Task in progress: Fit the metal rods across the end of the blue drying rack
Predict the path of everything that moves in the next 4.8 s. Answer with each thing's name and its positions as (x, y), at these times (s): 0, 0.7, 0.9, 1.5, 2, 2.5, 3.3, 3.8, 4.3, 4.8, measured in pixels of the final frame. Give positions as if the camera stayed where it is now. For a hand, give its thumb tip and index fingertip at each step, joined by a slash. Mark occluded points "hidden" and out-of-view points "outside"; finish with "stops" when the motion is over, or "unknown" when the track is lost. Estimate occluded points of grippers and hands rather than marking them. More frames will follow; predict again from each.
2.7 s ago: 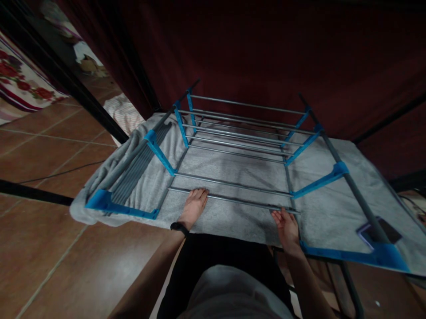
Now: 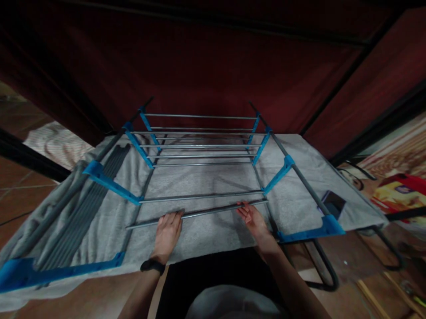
silver metal rod: (202, 213) (202, 213) (203, 214) (208, 216) (209, 218) (209, 218) (208, 217) (202, 214) stops
left hand: (180, 220)/(184, 214) (182, 221)/(185, 214) (182, 221)/(186, 214) (181, 222)/(186, 215) (181, 222)/(187, 215) (181, 223)/(187, 215) (186, 223)/(186, 222) (181, 221)/(184, 217) (181, 221)/(184, 217) (169, 221)/(173, 216)

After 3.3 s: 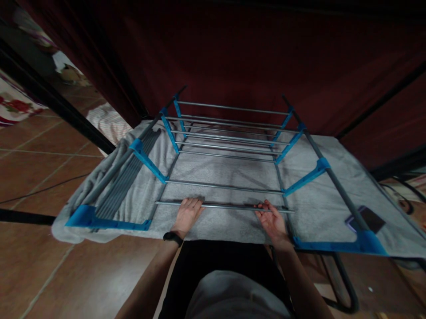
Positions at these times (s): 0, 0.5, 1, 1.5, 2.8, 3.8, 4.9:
silver metal rod: (224, 206) (218, 202) (220, 203) (221, 202) (220, 202) (218, 201) (194, 185)
left hand: (203, 207)/(203, 207) (199, 204)/(202, 202) (198, 204)/(202, 201) (189, 202)/(192, 198) (162, 197)/(158, 198) (181, 197)/(179, 194) (216, 192)/(211, 185)
right hand: (268, 205)/(268, 203) (264, 206)/(266, 203) (266, 203)/(267, 204) (268, 207)/(269, 204) (273, 207)/(273, 204) (274, 206)/(273, 207) (262, 211)/(264, 211)

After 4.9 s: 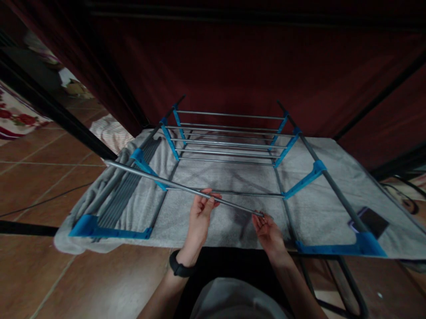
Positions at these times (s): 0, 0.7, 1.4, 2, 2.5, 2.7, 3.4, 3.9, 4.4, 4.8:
silver metal rod: (194, 191) (174, 154) (211, 147) (219, 196) (216, 209) (217, 212) (223, 207) (222, 209) stops
left hand: (215, 198)/(211, 191) (212, 198)/(207, 188) (204, 196)/(202, 187) (208, 210)/(210, 201) (204, 216)/(216, 208) (202, 218)/(215, 211) (167, 209)/(169, 204) (166, 204)/(157, 201) (167, 202)/(163, 203) (169, 202)/(166, 205)
right hand: (263, 215)/(264, 215) (241, 223)/(237, 223) (251, 217)/(250, 214) (257, 215)/(256, 212) (273, 211)/(272, 207) (275, 208)/(276, 207) (281, 210)/(282, 209) (281, 212)/(282, 211) stops

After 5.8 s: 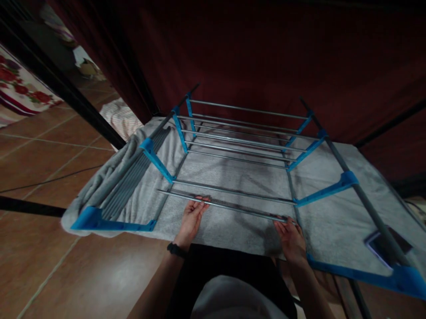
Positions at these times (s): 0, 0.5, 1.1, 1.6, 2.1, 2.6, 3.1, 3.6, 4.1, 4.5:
right hand: (287, 220)/(290, 221) (285, 218)/(288, 221) (283, 221)/(287, 224) (285, 219)/(286, 224) (281, 221)/(285, 223) (281, 220)/(285, 225) (281, 221)/(284, 225) (281, 221)/(284, 225) (277, 220)/(280, 222) (261, 215)/(263, 218)

